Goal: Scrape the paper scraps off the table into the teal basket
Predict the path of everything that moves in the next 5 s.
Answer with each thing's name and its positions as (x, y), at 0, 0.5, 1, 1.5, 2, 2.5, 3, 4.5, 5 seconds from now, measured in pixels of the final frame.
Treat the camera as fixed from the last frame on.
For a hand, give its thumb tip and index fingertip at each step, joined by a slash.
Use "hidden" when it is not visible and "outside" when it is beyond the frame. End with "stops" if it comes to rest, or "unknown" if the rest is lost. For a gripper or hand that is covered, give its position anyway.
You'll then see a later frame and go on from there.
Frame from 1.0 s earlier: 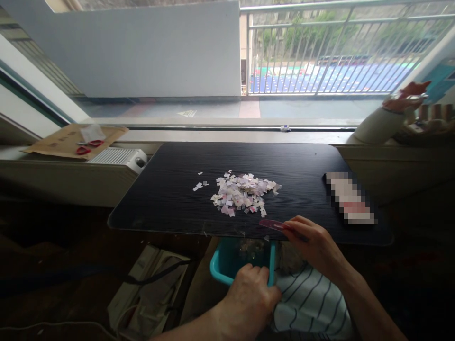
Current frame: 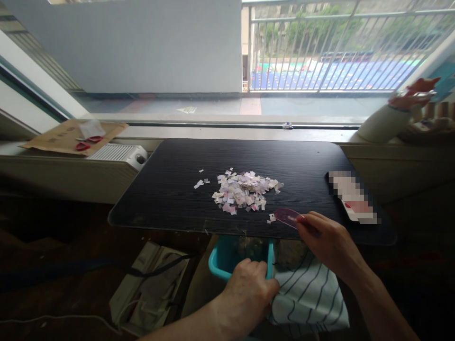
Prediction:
teal plastic basket: (240, 260) (241, 259) (231, 258) (226, 259) (228, 257) (229, 259) (231, 259) (228, 262) (232, 260)
translucent pink scraper: (289, 218) (285, 218) (264, 228) (284, 205) (289, 209) (293, 210) (299, 213) (277, 219) (263, 230)
white striped bag: (307, 288) (308, 287) (297, 283) (293, 283) (294, 283) (297, 284) (298, 286) stops
left hand: (270, 298)/(269, 294) (270, 297)/(270, 291) (261, 291)/(261, 289) (254, 294)/(257, 292) (256, 293)/(259, 291) (257, 294)/(261, 292) (258, 293)/(262, 292) (257, 301)/(259, 298) (258, 300)/(261, 295)
right hand: (294, 224)/(292, 226) (293, 225)/(289, 228) (277, 233)/(273, 237) (289, 207)/(288, 212) (299, 214)/(296, 217) (298, 213)/(297, 217) (306, 221)/(304, 224) (286, 221)/(284, 227) (273, 233)/(271, 240)

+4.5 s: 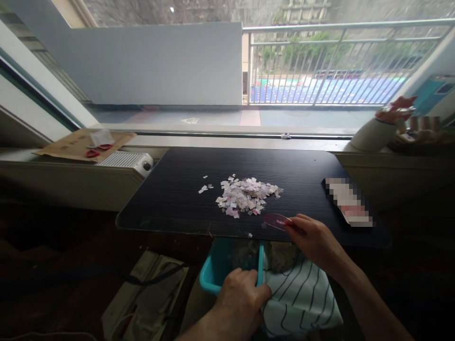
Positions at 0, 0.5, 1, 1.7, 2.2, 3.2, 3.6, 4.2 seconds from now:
teal plastic basket: (231, 265) (235, 264) (213, 265) (234, 263) (241, 263) (233, 263) stops
translucent pink scraper: (279, 222) (266, 232) (278, 237) (282, 227) (270, 240) (273, 209) (274, 220) (275, 216)
white striped bag: (299, 292) (301, 290) (278, 284) (299, 292) (307, 296) (297, 290) stops
left hand: (261, 304)/(263, 301) (262, 303)/(265, 298) (233, 296)/(244, 298) (261, 305)/(262, 303) (271, 306)/(267, 302) (257, 304)/(260, 302) (255, 301)/(259, 301) (258, 304)/(260, 301)
right hand: (287, 223)/(285, 229) (275, 234)/(273, 242) (288, 240)/(285, 247) (291, 234)/(287, 237) (280, 239)/(280, 249) (282, 213)/(281, 217) (286, 223)/(284, 229) (282, 219)/(280, 225)

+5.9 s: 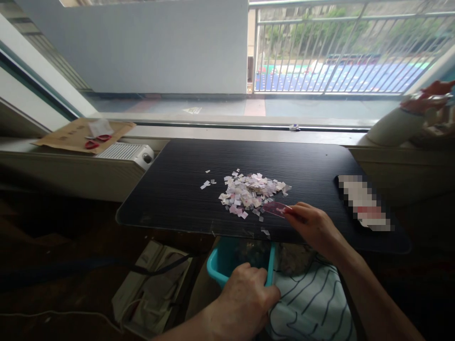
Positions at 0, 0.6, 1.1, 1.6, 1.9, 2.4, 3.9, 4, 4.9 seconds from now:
translucent pink scraper: (278, 209) (281, 225) (279, 227) (267, 218) (265, 220) (274, 214) (274, 223) (274, 229) (313, 248)
white striped bag: (310, 296) (311, 297) (312, 299) (310, 297) (305, 295) (307, 295) (305, 295) (305, 296) (301, 289)
left hand: (267, 306)/(268, 303) (270, 308)/(270, 304) (271, 311)/(269, 306) (270, 310)/(268, 305) (264, 306)/(265, 302) (266, 307)/(267, 302) (265, 304)/(266, 301) (264, 304)/(266, 301) (259, 296)/(264, 295)
right hand: (288, 215)/(287, 220) (292, 231)/(292, 239) (288, 230)/(288, 239) (275, 223)/(275, 230) (274, 222)/(274, 232) (285, 218)/(280, 222) (283, 233)/(279, 237) (284, 235)/(281, 241) (324, 255)/(321, 263)

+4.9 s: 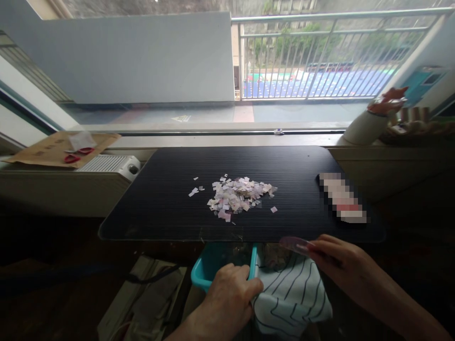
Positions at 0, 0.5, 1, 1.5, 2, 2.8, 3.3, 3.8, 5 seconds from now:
teal plastic basket: (224, 266) (223, 267) (222, 267) (216, 269) (211, 270) (214, 268) stops
translucent pink scraper: (298, 245) (293, 236) (290, 213) (266, 201) (268, 198) (280, 215) (282, 233) (271, 222) (289, 247)
white striped bag: (291, 288) (291, 287) (289, 287) (283, 277) (280, 278) (281, 286) (281, 285) stops
left hand: (250, 300)/(256, 298) (247, 301)/(255, 300) (248, 301)/(253, 297) (248, 301)/(246, 293) (240, 308)/(240, 297) (236, 305)/(244, 298) (236, 300)/(246, 296) (236, 297)/(246, 295) (233, 295)/(247, 293)
right hand: (308, 252)/(306, 259) (302, 242)/(302, 252) (300, 220)/(296, 223) (273, 202)/(270, 206) (271, 200)/(268, 206) (288, 222)/(283, 224) (290, 237)/(288, 245) (278, 226)/(274, 229) (298, 248)/(299, 259)

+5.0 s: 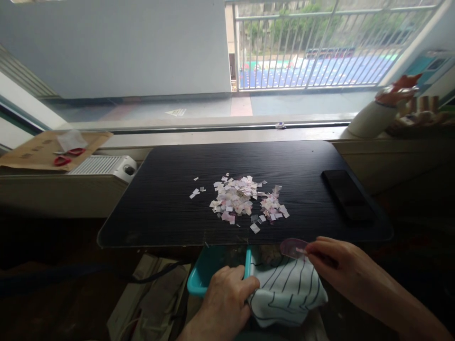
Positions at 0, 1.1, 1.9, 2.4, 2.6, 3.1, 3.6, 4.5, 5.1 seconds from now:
teal plastic basket: (219, 270) (222, 268) (227, 268) (227, 268) (225, 269) (225, 270) (228, 269) stops
translucent pink scraper: (297, 249) (303, 214) (299, 219) (290, 215) (301, 219) (304, 222) (307, 232) (290, 228) (270, 225)
white striped bag: (286, 284) (289, 283) (296, 284) (295, 285) (294, 285) (294, 285) (297, 286) (304, 290) (301, 290)
left hand: (241, 297)/(255, 295) (244, 296)/(257, 295) (254, 296)/(263, 296) (252, 296)/(261, 295) (249, 297)/(261, 296) (246, 298)/(260, 298) (248, 300)/(263, 298) (260, 307)/(267, 304) (260, 304)/(264, 302)
right hand: (306, 251)/(307, 262) (310, 218)/(308, 221) (310, 227)/(308, 231) (302, 220)/(301, 227) (305, 221)/(306, 227) (313, 227)/(312, 232) (316, 236)/(312, 239) (301, 234)/(298, 235) (282, 229)/(280, 235)

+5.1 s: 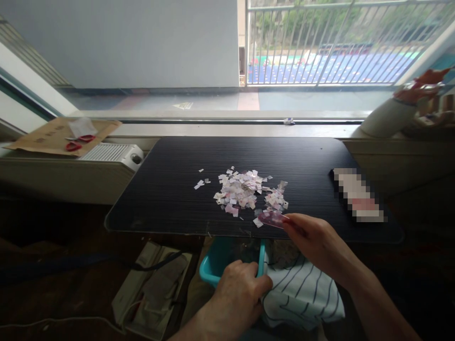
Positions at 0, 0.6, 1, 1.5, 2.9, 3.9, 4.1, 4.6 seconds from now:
teal plastic basket: (232, 261) (220, 262) (248, 261) (265, 264) (261, 263) (251, 261) stops
translucent pink scraper: (274, 219) (298, 235) (292, 225) (289, 225) (283, 236) (272, 209) (276, 232) (286, 225)
white striped bag: (301, 285) (288, 282) (318, 297) (338, 310) (335, 308) (319, 299) stops
left hand: (259, 296)/(264, 294) (245, 290)/(254, 290) (278, 305)/(276, 299) (298, 318)/(290, 310) (293, 314)/(287, 305) (281, 305)/(277, 299) (280, 304)/(276, 298) (278, 302)/(275, 298)
right hand: (287, 224)/(283, 230) (306, 235)/(308, 245) (304, 226)/(297, 226) (302, 228)/(300, 234) (298, 237)/(292, 241) (284, 217)/(279, 221) (287, 228)/(286, 238) (300, 229)/(295, 232)

